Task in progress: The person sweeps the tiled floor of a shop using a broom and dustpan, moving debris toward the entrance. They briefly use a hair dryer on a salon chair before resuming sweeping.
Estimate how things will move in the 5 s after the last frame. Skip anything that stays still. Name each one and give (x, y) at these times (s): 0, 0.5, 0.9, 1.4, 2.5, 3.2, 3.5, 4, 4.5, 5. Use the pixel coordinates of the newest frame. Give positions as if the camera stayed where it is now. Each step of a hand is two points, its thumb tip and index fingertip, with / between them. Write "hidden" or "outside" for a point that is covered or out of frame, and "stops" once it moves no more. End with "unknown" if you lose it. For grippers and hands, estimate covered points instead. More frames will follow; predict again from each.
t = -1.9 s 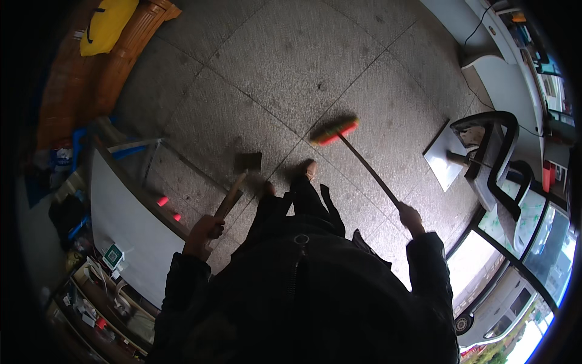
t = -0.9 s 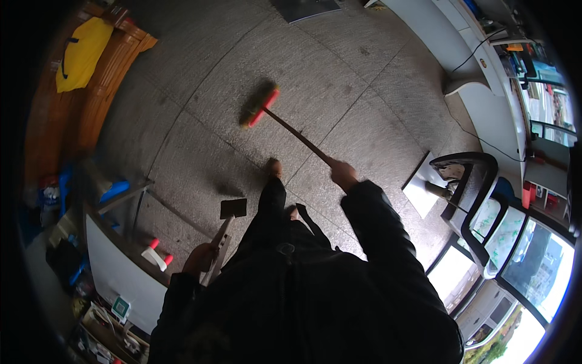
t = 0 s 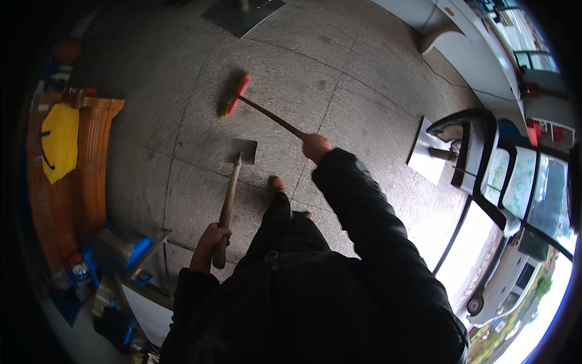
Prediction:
red and yellow broom with wooden handle: (262, 110) (387, 162) (390, 95) (419, 114) (437, 133) (390, 164) (384, 212) (366, 200) (433, 242) (425, 210)
metal shovel with wooden handle: (231, 189) (286, 165) (331, 150) (344, 149) (345, 145) (331, 171) (320, 190) (332, 207) (372, 219) (405, 222)
left hand: (230, 232)/(228, 232) (274, 204)/(271, 204) (325, 180)/(321, 185) (334, 175)/(333, 180) (335, 179)/(327, 178) (316, 191)/(314, 194) (302, 211)/(301, 214) (316, 225)/(315, 229) (359, 240)/(356, 242) (394, 240)/(392, 241)
right hand: (307, 144)/(307, 142) (415, 219)/(413, 214) (410, 137)/(406, 132) (436, 170)/(435, 164) (434, 159)/(429, 163) (400, 221)/(400, 214) (394, 268)/(394, 259) (385, 243)/(383, 241) (450, 272)/(448, 268) (430, 248)/(429, 240)

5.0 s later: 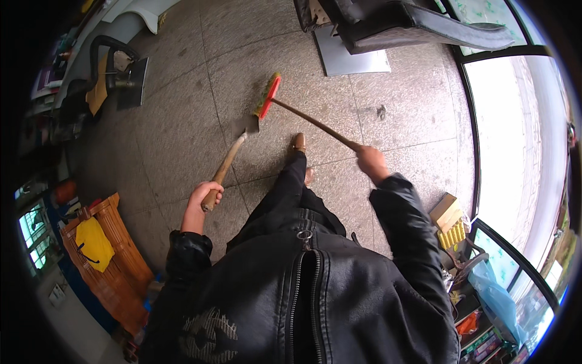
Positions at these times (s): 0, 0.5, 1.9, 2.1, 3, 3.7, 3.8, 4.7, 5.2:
red and yellow broom with wooden handle: (301, 114) (389, 103) (458, 122) (469, 108) (471, 88) (482, 83) (483, 81) (480, 127) (476, 124)
metal shovel with wooden handle: (229, 157) (247, 131) (367, 114) (370, 111) (406, 88) (452, 68) (453, 68) (450, 85) (444, 115)
left hand: (220, 187)/(220, 189) (240, 159)/(238, 162) (359, 145)/(357, 149) (363, 141)/(361, 145) (410, 105)/(403, 102) (460, 88)/(453, 87) (462, 87)/(454, 86) (452, 105)/(445, 102) (441, 141)/(434, 132)
right hand: (362, 154)/(354, 145) (442, 161)/(439, 150) (493, 144)/(485, 139) (503, 137)/(496, 131) (502, 122)/(497, 118) (511, 119)/(508, 114) (513, 117)/(510, 112) (495, 171)/(493, 168) (496, 170)/(494, 164)

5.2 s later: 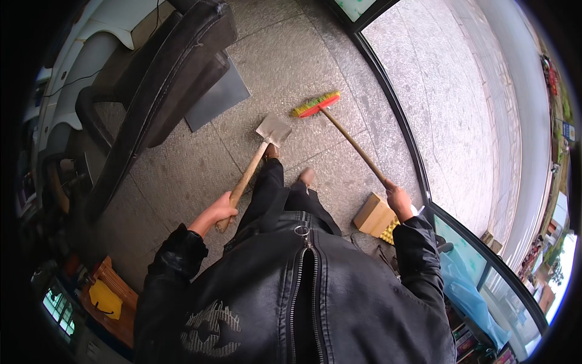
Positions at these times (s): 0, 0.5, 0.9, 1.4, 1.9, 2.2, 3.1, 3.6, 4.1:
red and yellow broom with wooden handle: (344, 133) (363, 141) (304, 179) (297, 163) (345, 162) (296, 193) (353, 115) (380, 114) (410, 165)
metal shovel with wooden handle: (253, 167) (272, 182) (260, 175) (245, 184) (243, 186) (241, 191) (258, 178) (284, 159) (293, 154)
left hand: (237, 212)/(236, 199) (252, 224)/(252, 207) (231, 217)/(228, 211) (217, 229)/(213, 220) (204, 224)/(204, 214) (204, 228)/(204, 219) (214, 228)/(211, 220) (236, 221)/(233, 213) (232, 214)/(229, 205)
right hand: (388, 191)/(387, 180) (369, 196)/(373, 200) (331, 252)/(335, 249) (323, 230)/(328, 227) (346, 216)/(348, 218) (308, 257)/(312, 255) (361, 174)/(365, 161) (388, 169)/(390, 158) (393, 200)/(399, 192)

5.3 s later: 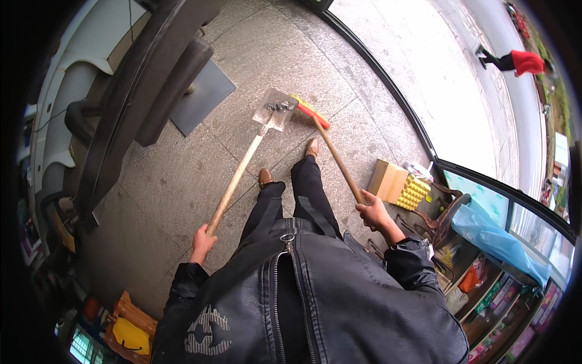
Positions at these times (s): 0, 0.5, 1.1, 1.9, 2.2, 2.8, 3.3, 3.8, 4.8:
red and yellow broom with wooden handle: (329, 144) (303, 139) (376, 153) (342, 198) (344, 193) (312, 220) (288, 235) (296, 209) (360, 210)
metal shovel with wooden handle: (245, 162) (230, 164) (259, 190) (242, 214) (242, 209) (237, 211) (235, 216) (229, 219) (285, 187)
left hand: (214, 238)/(210, 230) (215, 245)/(210, 238) (233, 261)/(230, 256) (206, 259)/(203, 251) (205, 246)/(203, 239) (201, 244)/(200, 237) (198, 248)/(197, 242) (194, 254)/(193, 248) (242, 249)/(238, 241)
right hand: (356, 205)/(359, 189) (354, 192)/(346, 177) (396, 207)/(394, 194) (361, 262)/(364, 248) (336, 230)/(340, 223) (319, 286)/(327, 269) (296, 290)/(303, 273) (303, 268)/(310, 251) (356, 251)/(356, 250)

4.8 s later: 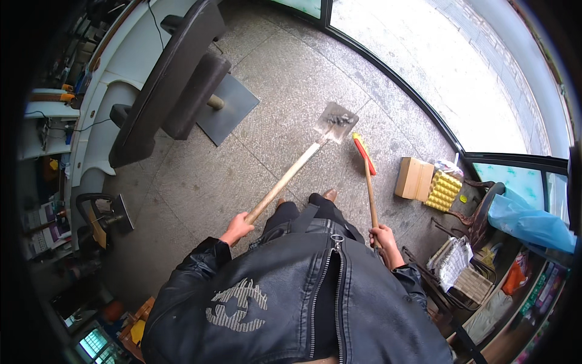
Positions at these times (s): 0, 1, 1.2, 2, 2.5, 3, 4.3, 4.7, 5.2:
red and yellow broom with wooden handle: (369, 184) (427, 45) (440, 35) outside outside outside outside outside outside
metal shovel with wooden handle: (295, 167) (358, 32) (376, 15) outside outside outside outside outside outside
left hand: (252, 227)/(250, 220) (325, 55)/(321, 53) (352, 30)/(349, 29) outside outside outside outside outside outside
right hand: (371, 230)/(371, 229) (443, 72)/(439, 74) (449, 53)/(448, 54) (443, 1)/(444, 2) outside outside outside outside outside

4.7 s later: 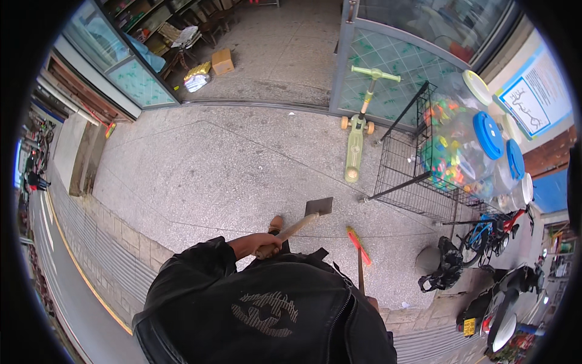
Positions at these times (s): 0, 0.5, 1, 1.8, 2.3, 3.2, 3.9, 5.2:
red and yellow broom with wooden handle: (360, 267) (288, 166) (268, 113) (213, 63) (213, 69) (243, 57) (319, 35) (339, 16)
metal shovel with wooden handle: (296, 227) (217, 173) (203, 132) (192, 83) (185, 78) (212, 53) (239, 39) (298, 16)
left hand: (281, 246)/(279, 248) (212, 202)/(211, 206) (200, 152)/(199, 155) (187, 94)/(187, 95) (177, 83)/(176, 86) (196, 55)/(196, 59) (223, 43)/(222, 45) (282, 15)/(281, 16)
right hand: (355, 303)/(358, 300) (312, 219)/(315, 213) (296, 148)/(298, 140) (225, 67)/(227, 68) (235, 68)/(234, 68) (266, 61)/(264, 61) (343, 36)/(342, 36) (343, 25)/(343, 27)

